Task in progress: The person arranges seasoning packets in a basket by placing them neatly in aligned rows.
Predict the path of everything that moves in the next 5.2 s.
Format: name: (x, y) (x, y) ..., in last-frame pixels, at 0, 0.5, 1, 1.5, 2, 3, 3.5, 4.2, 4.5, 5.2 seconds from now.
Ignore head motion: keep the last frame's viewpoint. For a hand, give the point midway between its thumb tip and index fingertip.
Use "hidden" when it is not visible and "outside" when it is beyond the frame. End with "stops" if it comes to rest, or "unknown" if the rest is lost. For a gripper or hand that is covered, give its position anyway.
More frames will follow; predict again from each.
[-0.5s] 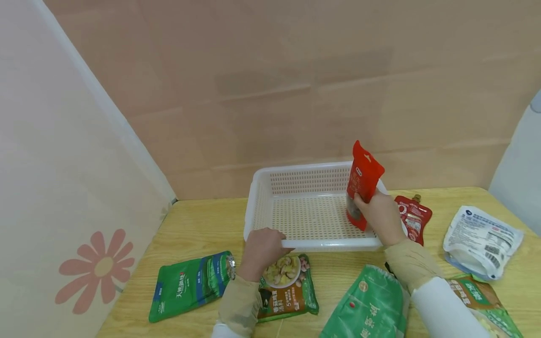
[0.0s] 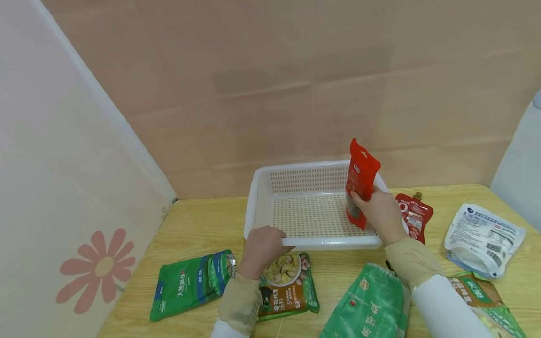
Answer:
left hand: (291, 250) (291, 250) (291, 250) (292, 250) (292, 250) (293, 252) (294, 246) (223, 281) (200, 301) (201, 321)
right hand: (365, 195) (367, 190) (368, 182) (384, 176) (353, 233) (357, 248) stops

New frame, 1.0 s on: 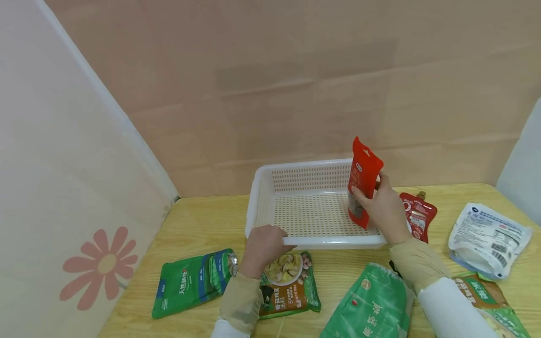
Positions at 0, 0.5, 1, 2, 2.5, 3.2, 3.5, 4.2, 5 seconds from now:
green and blue salt pouch: (195, 283) (195, 283) (195, 283) (195, 283) (195, 283) (195, 283) (195, 283) (194, 280) (202, 259)
left hand: (293, 249) (293, 249) (293, 249) (294, 251) (296, 245) (224, 280) (201, 300) (203, 319) (197, 277)
right hand: (371, 181) (386, 174) (355, 232) (359, 248) stops

